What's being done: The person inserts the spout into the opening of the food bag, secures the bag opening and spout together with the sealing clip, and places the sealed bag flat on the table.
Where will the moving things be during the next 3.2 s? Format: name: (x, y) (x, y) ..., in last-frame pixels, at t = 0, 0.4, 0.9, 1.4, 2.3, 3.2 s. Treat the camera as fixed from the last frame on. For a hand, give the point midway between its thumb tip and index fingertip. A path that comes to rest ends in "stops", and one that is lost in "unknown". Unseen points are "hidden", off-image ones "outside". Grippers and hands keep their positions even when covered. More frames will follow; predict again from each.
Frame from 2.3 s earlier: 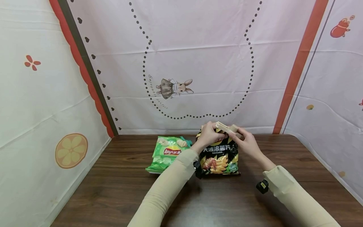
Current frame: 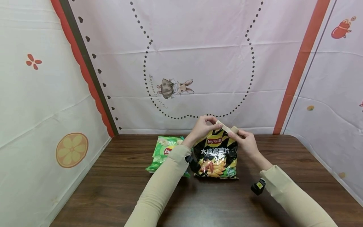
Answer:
beige sealing clip with spout: (228, 130) (228, 130) (227, 131) (227, 131) (225, 131) (224, 139)
left hand: (220, 126) (219, 126) (218, 127) (219, 126) (213, 127) (203, 129)
right hand: (228, 133) (228, 133) (226, 134) (228, 135) (227, 136) (225, 142)

